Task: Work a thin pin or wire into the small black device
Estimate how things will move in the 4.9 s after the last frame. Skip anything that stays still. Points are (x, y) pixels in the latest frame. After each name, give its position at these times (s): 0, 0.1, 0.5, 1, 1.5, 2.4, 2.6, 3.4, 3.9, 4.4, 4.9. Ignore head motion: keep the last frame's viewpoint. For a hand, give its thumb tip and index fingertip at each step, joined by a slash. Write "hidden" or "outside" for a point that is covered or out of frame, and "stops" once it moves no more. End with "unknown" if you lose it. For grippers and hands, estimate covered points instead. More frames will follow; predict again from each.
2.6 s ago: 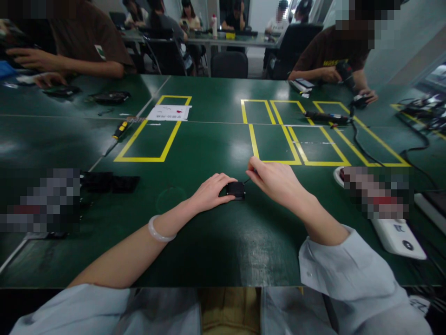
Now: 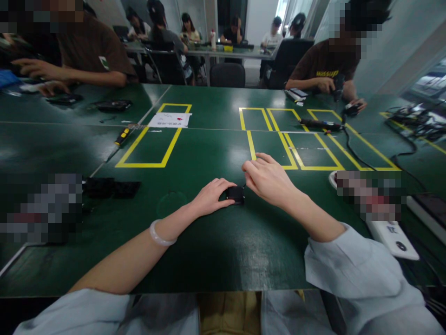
right hand: (249, 173)/(246, 173) (247, 174)/(244, 174) (245, 175)/(236, 165) (243, 173)/(242, 172) (240, 174)/(244, 174) (245, 170)/(244, 169) (246, 171)/(244, 168) (246, 171)/(250, 171) (246, 174)/(248, 175) stops

